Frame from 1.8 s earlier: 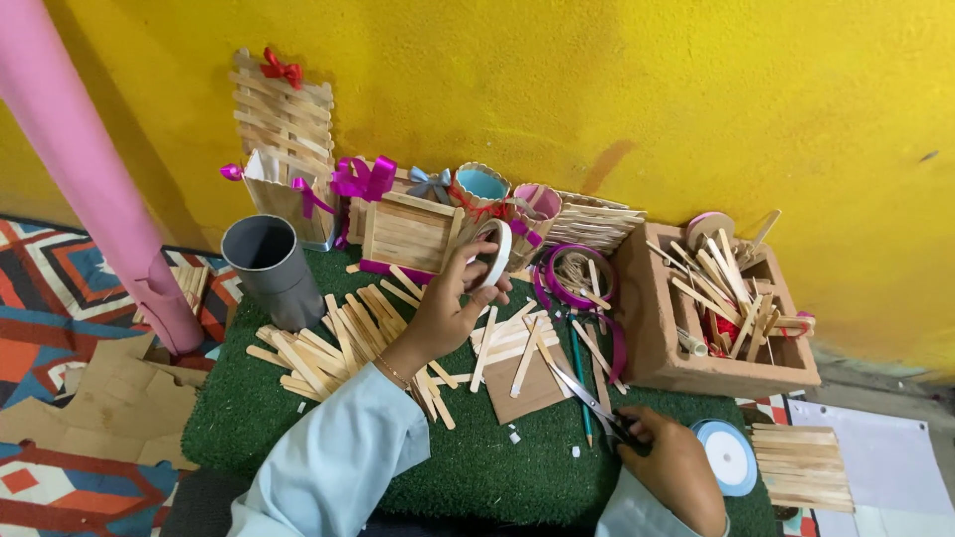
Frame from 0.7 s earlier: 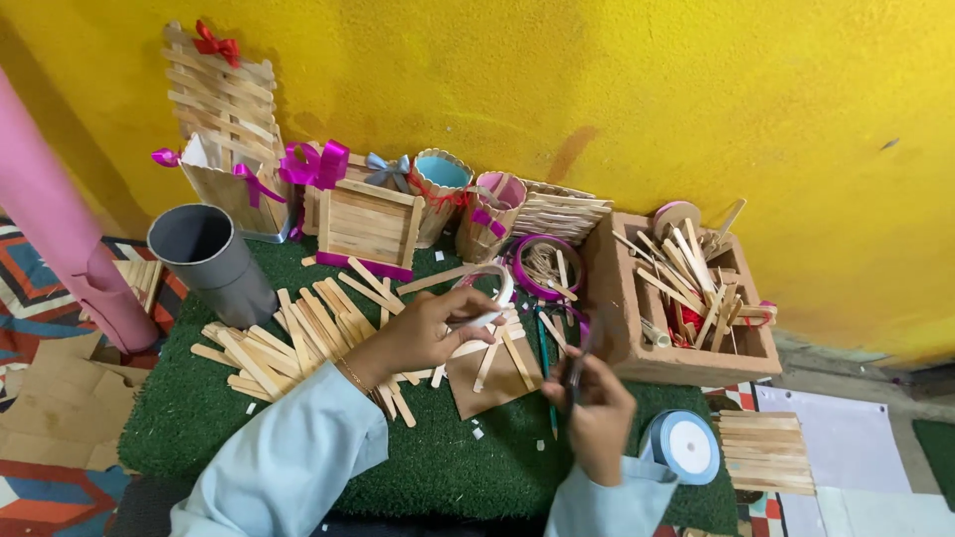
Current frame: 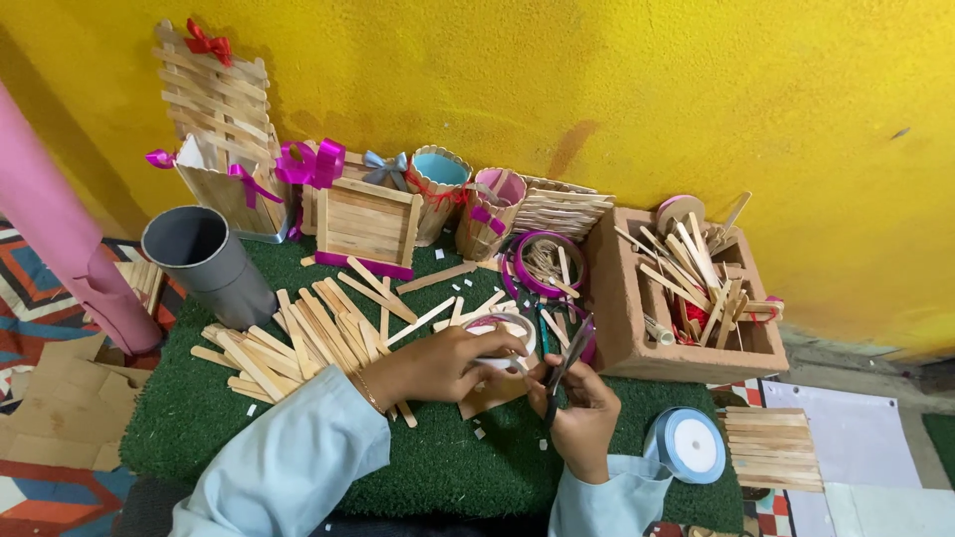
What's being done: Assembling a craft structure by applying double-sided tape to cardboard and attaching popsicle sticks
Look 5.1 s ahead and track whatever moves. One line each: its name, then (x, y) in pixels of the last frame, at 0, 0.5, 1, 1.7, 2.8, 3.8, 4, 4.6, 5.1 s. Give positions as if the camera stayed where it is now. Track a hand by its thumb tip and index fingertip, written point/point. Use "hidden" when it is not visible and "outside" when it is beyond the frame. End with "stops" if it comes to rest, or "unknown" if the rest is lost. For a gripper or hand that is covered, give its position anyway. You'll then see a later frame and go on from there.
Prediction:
white double-sided tape roll: (497, 342) (460, 314) (459, 323) (458, 330) (456, 327) (433, 250) (452, 278) (408, 237) (406, 242)
black-handled scissors: (563, 373) (539, 375) (507, 371) (506, 377) (508, 377) (497, 354) (496, 355) (507, 361) (449, 349)
left hand: (490, 375)/(525, 354) (480, 311)/(480, 308) (482, 316)/(484, 308) (488, 323)/(485, 319) (486, 324)/(487, 318) (470, 299)/(475, 282) (473, 333)/(480, 322) (427, 256)/(425, 250) (423, 249)/(422, 245)
right hand: (525, 386)/(547, 357) (507, 391)/(528, 344) (481, 401)/(497, 354) (481, 397)/(492, 358) (484, 397)/(500, 359) (519, 392)/(512, 347) (518, 388)/(507, 347) (492, 385)/(508, 354) (455, 385)/(457, 356)

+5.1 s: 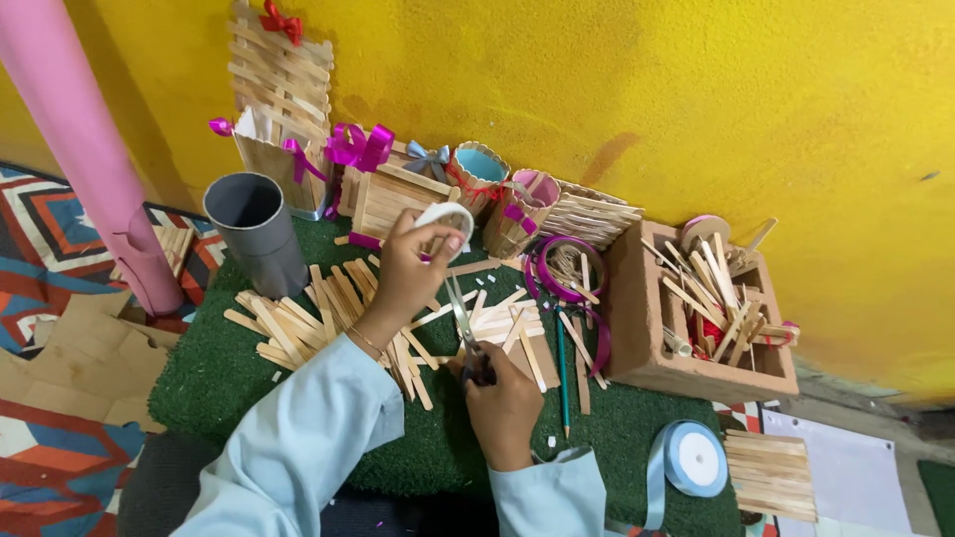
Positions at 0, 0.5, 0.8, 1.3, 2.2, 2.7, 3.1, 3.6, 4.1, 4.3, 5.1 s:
white double-sided tape roll: (442, 231) (435, 226) (505, 273) (514, 299) (482, 354) (484, 356) (491, 359) (492, 356) (492, 352) (494, 346) (497, 346)
black-handled scissors: (469, 340) (493, 368) (560, 357) (567, 372) (625, 406) (621, 406) (618, 410) (620, 412) (611, 411) stops
wooden popsicle stick: (470, 327) (477, 320) (520, 327) (517, 341) (573, 363) (573, 363) (572, 368) stops
left hand: (457, 240)/(457, 236) (453, 238)/(455, 228) (510, 311)/(507, 263) (514, 333)/(522, 293) (511, 338)/(512, 338) (514, 336)/(512, 335) (524, 341)/(522, 342) (526, 338)/(523, 340) stops
right hand: (471, 376)/(477, 348) (476, 369)/(489, 345) (513, 357)/(536, 351) (522, 357)/(551, 350) (570, 366)/(602, 381) (569, 365)/(599, 383) (563, 366)/(595, 381) (567, 367)/(596, 386) (562, 367)/(594, 381) (558, 368)/(591, 386) (560, 370)/(596, 390)

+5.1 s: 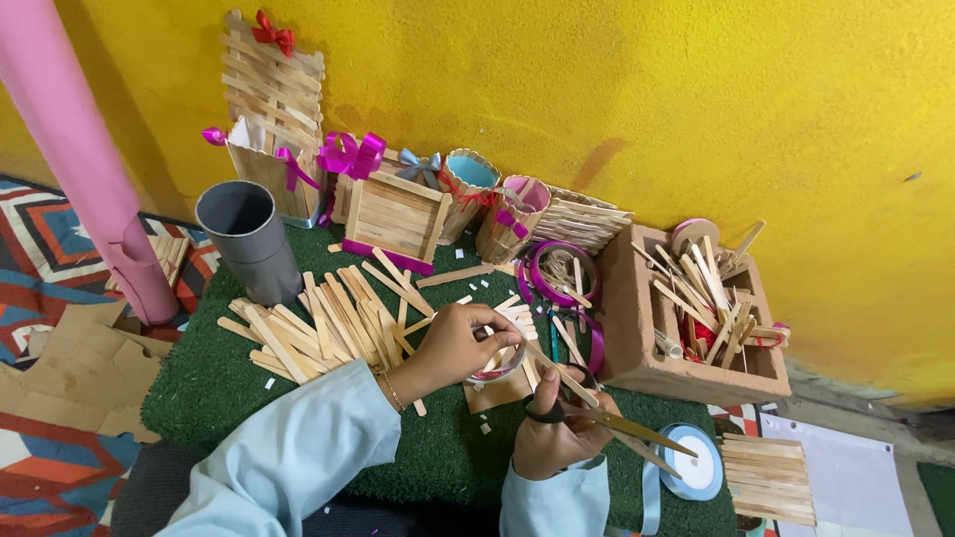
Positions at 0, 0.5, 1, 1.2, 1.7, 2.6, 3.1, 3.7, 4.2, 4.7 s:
white double-sided tape roll: (491, 349) (490, 349) (489, 341) (493, 344) (490, 349) (490, 345) (503, 356) (516, 354) (503, 343) (509, 356)
black-handled scissors: (600, 418) (593, 415) (601, 422) (603, 419) (597, 422) (592, 430) (588, 401) (607, 415) (617, 413) (605, 395)
wooden popsicle stick: (560, 374) (551, 376) (561, 376) (563, 375) (553, 376) (544, 383) (573, 380) (596, 400) (612, 397) (604, 375)
left hand: (519, 338)/(520, 337) (520, 336)/(516, 335) (520, 335)/(514, 324) (516, 334)/(518, 332) (519, 337)/(519, 339) (518, 341)/(512, 335) (526, 353)/(519, 352) (537, 371)/(538, 363) (525, 344)/(533, 331) (533, 357)/(543, 349)
right hand: (554, 372)/(589, 391) (543, 375)/(575, 391) (556, 376)/(586, 400) (557, 372)/(589, 396) (546, 376)/(579, 396) (537, 385)/(574, 402) (530, 364)/(568, 374) (549, 373)/(587, 385) (562, 372)/(601, 380) (554, 358)/(584, 362)

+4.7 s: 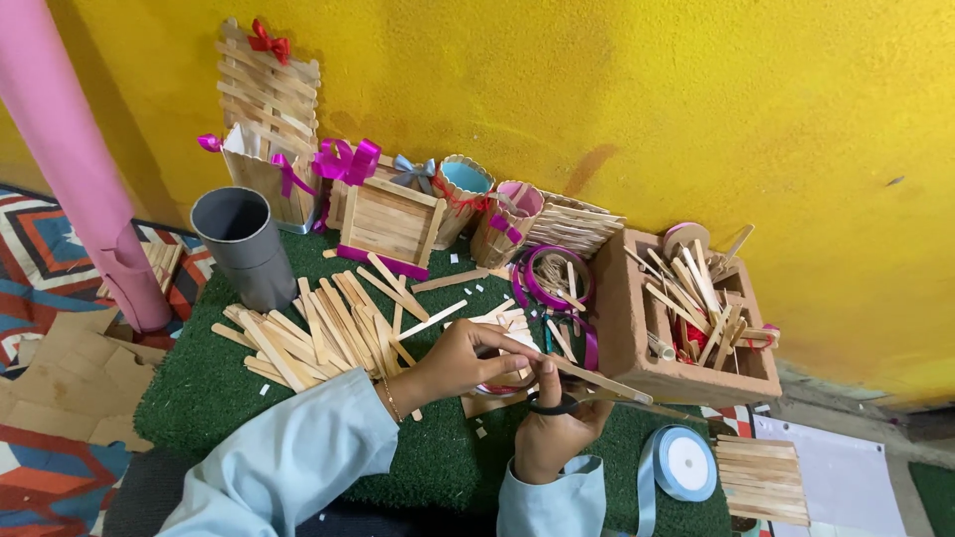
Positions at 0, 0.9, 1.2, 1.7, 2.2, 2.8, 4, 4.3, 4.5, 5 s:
black-handled scissors: (600, 400) (576, 393) (581, 397) (602, 413) (611, 417) (594, 396) (597, 414) (590, 417) (589, 415) (566, 399)
wooden popsicle stick: (598, 380) (591, 372) (584, 377) (593, 395) (609, 404) (598, 378) (576, 414) (569, 418) (569, 418) (594, 387)
left hand: (528, 363)/(538, 354) (526, 359)/(531, 355) (525, 360)/(530, 356) (529, 370)/(541, 361) (527, 357)/(536, 332) (526, 363)/(536, 354) stops
right hand: (549, 364)/(579, 367) (544, 364)/(570, 361) (531, 367)/(565, 362) (545, 369)/(567, 376) (555, 373)/(595, 384) (545, 366)/(565, 366) (531, 372)/(568, 385) (534, 374)/(569, 391) (535, 373)/(572, 390) (541, 369)/(576, 370)

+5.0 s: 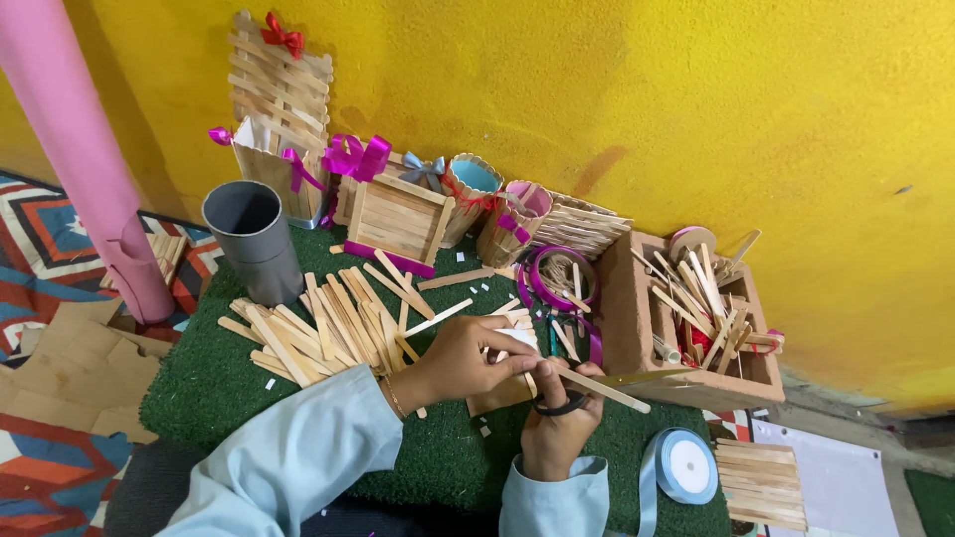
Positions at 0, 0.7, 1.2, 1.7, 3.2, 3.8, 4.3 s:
white double-sided tape roll: (509, 345) (496, 326) (461, 273) (458, 265) (513, 328) (523, 368) (477, 317)
black-handled scissors: (570, 400) (601, 391) (602, 375) (578, 359) (573, 382) (594, 392) (570, 393)
wooden popsicle stick: (598, 388) (566, 362) (556, 341) (551, 343) (599, 362) stops
left hand: (536, 366)/(535, 357) (511, 337)/(513, 334) (476, 289)/(482, 285) (488, 312)/(484, 296) (492, 340)/(510, 302) (533, 374)/(539, 363) (502, 313)/(505, 306)
right hand: (546, 369)/(580, 370) (569, 369)/(591, 369) (559, 374)/(581, 372) (550, 373)/(577, 366) (535, 380)/(560, 365) (543, 387)/(568, 380) (534, 390)/(555, 363)

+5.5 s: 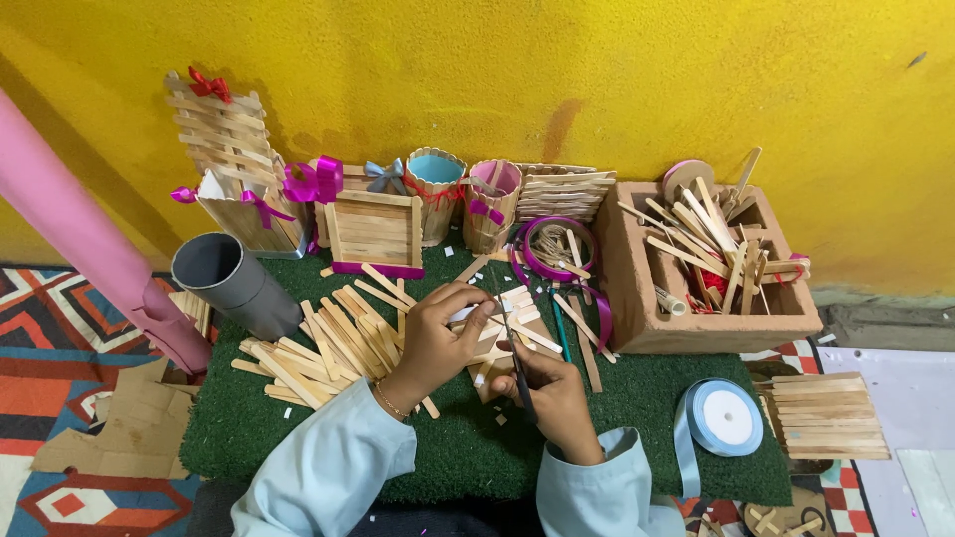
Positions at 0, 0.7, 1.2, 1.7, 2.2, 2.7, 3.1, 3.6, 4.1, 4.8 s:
white double-sided tape roll: (467, 310) (466, 310) (458, 287) (432, 301) (424, 318) (404, 316) (406, 313) (411, 309) (413, 318) (415, 319)
black-handled scissors: (515, 355) (515, 353) (525, 364) (530, 331) (521, 328) (506, 333) (505, 331) (505, 332) (506, 330) (515, 334)
left hand: (493, 304)/(492, 305) (493, 302)/(491, 305) (480, 296)/(484, 296) (450, 299)/(464, 298) (438, 361)/(438, 306) (477, 314)/(484, 311) (471, 310)/(482, 305) (471, 311)/(471, 309) (437, 271)/(440, 273) (440, 294)/(438, 247)
right hand: (494, 382)/(500, 344) (494, 379)/(499, 351) (504, 366)/(506, 334) (520, 358)/(534, 325) (535, 370)/(529, 327) (533, 370)/(520, 327) stops

